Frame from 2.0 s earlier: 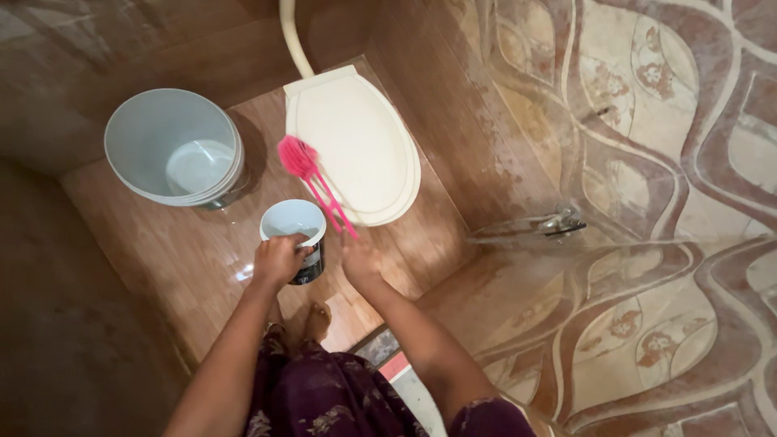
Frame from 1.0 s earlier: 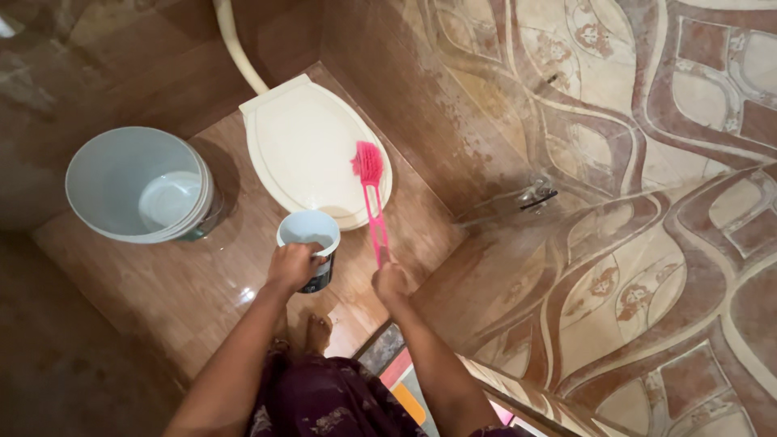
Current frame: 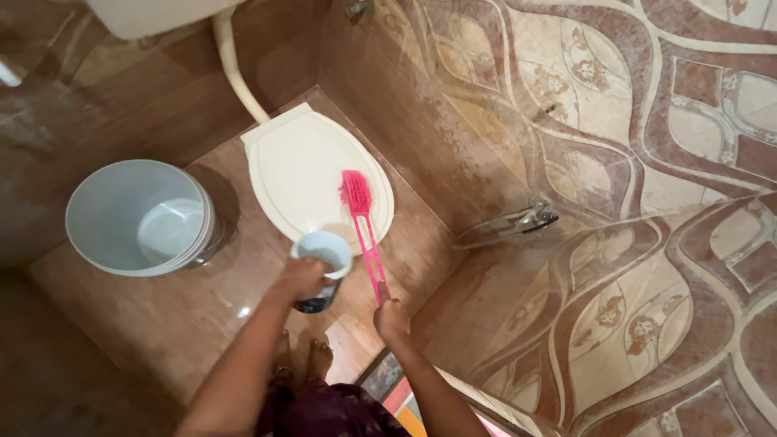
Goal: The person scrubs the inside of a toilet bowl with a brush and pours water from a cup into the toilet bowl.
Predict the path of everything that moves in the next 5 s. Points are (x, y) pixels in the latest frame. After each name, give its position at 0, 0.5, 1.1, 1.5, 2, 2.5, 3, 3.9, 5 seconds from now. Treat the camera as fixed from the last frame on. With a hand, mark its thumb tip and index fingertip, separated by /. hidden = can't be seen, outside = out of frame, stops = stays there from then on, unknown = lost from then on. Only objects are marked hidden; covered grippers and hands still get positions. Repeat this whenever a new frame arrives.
pink toilet brush: (364, 231) (371, 238) (373, 232) (382, 238) (357, 196) (376, 191) (355, 208) (380, 191) (354, 161)
small black and white plastic cup: (319, 269) (289, 297) (297, 278) (300, 282) (311, 269) (303, 274) (295, 260) (295, 272) (275, 271)
left hand: (330, 283)/(333, 275) (306, 265)/(300, 252) (312, 281)/(306, 278) (312, 293)/(306, 289) (324, 281)/(318, 282) (314, 284)/(311, 284) (309, 271)/(306, 270) (309, 283)/(306, 280) (290, 286)/(292, 282)
right hand: (383, 308)/(382, 281) (387, 311)/(388, 282) (386, 307)/(387, 279) (393, 307)/(396, 283) (370, 258)/(370, 239) (376, 244)/(386, 226) (375, 279)/(373, 256) (387, 248)/(389, 228) (361, 209)/(365, 188)

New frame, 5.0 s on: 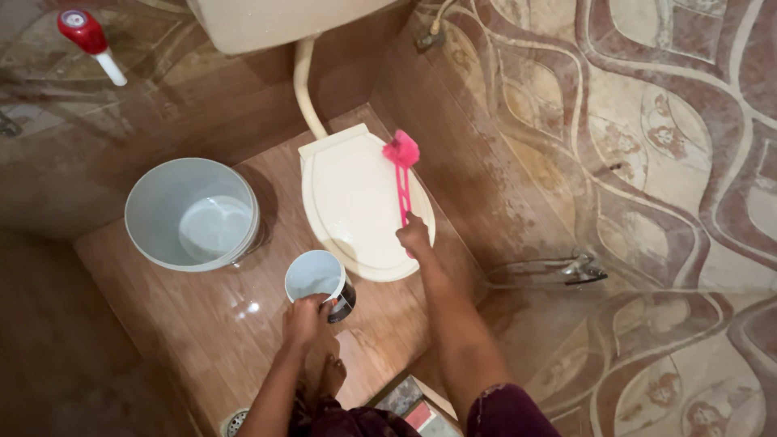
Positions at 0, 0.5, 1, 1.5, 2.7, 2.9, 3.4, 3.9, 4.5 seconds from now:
pink toilet brush: (403, 183) (348, 175) (349, 255) (344, 188) (393, 233) (392, 221) (388, 243) (404, 189) (411, 281)
small black and white plastic cup: (319, 285) (317, 288) (313, 298) (314, 302) (343, 305) (335, 308) (340, 293) (335, 291) (358, 294)
left hand: (332, 303)/(333, 298) (331, 304)/(330, 299) (331, 310)/(329, 307) (330, 316)/(329, 310) (358, 319)/(353, 315) (351, 322)/(345, 318) (354, 308)/(354, 301) (348, 308)/(346, 302) (373, 306)/(371, 299)
right hand: (404, 232)/(409, 211) (379, 238)/(373, 216) (395, 327)/(386, 303) (371, 238)/(369, 223) (407, 305)/(409, 278) (395, 286)/(403, 262) (408, 315)/(407, 295) (417, 242)/(415, 223) (411, 353)/(415, 329)

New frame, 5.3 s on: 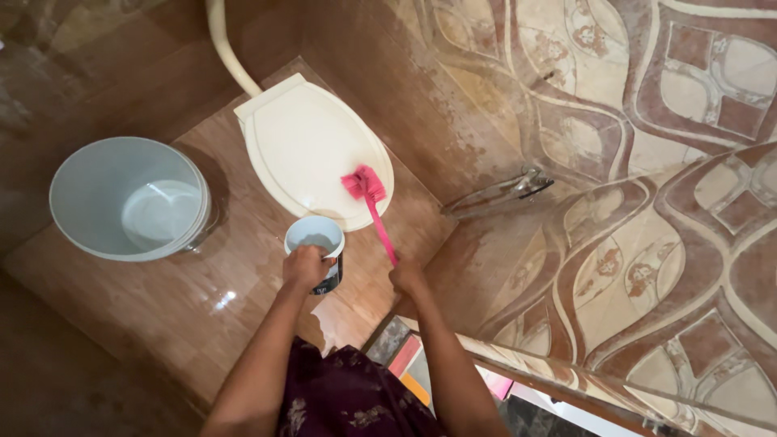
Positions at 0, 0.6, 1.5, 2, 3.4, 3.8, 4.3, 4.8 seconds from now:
pink toilet brush: (375, 217) (338, 217) (356, 237) (410, 242) (416, 223) (406, 177) (409, 193) (405, 185)
small black and white plastic cup: (316, 251) (301, 249) (296, 251) (341, 256) (356, 245) (356, 239) (340, 225) (344, 224)
left hand: (335, 260)/(330, 255) (325, 255)/(318, 251) (316, 255)/(312, 250) (360, 265)/(354, 260) (372, 258)/(368, 254) (371, 251)/(368, 249) (355, 237)/(351, 233) (359, 234)/(355, 231)
right hand: (398, 270)/(394, 252) (381, 275)/(370, 250) (408, 289)/(403, 271) (454, 295)/(455, 281) (415, 274)/(417, 268) (408, 220)/(411, 202) (415, 245)/(415, 230) (416, 230)/(413, 240)

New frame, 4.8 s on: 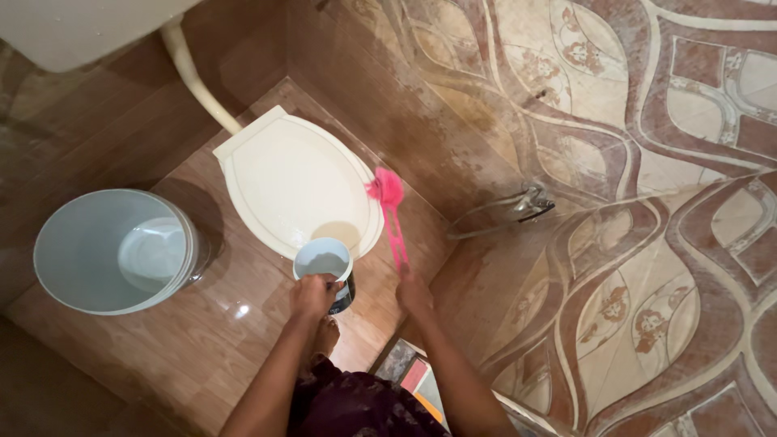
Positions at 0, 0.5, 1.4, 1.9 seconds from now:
pink toilet brush: (392, 221) (384, 209) (392, 215) (385, 206)
right hand: (405, 268)/(404, 277) (395, 260)/(397, 250) (400, 264)/(402, 256) (394, 258)/(396, 239)

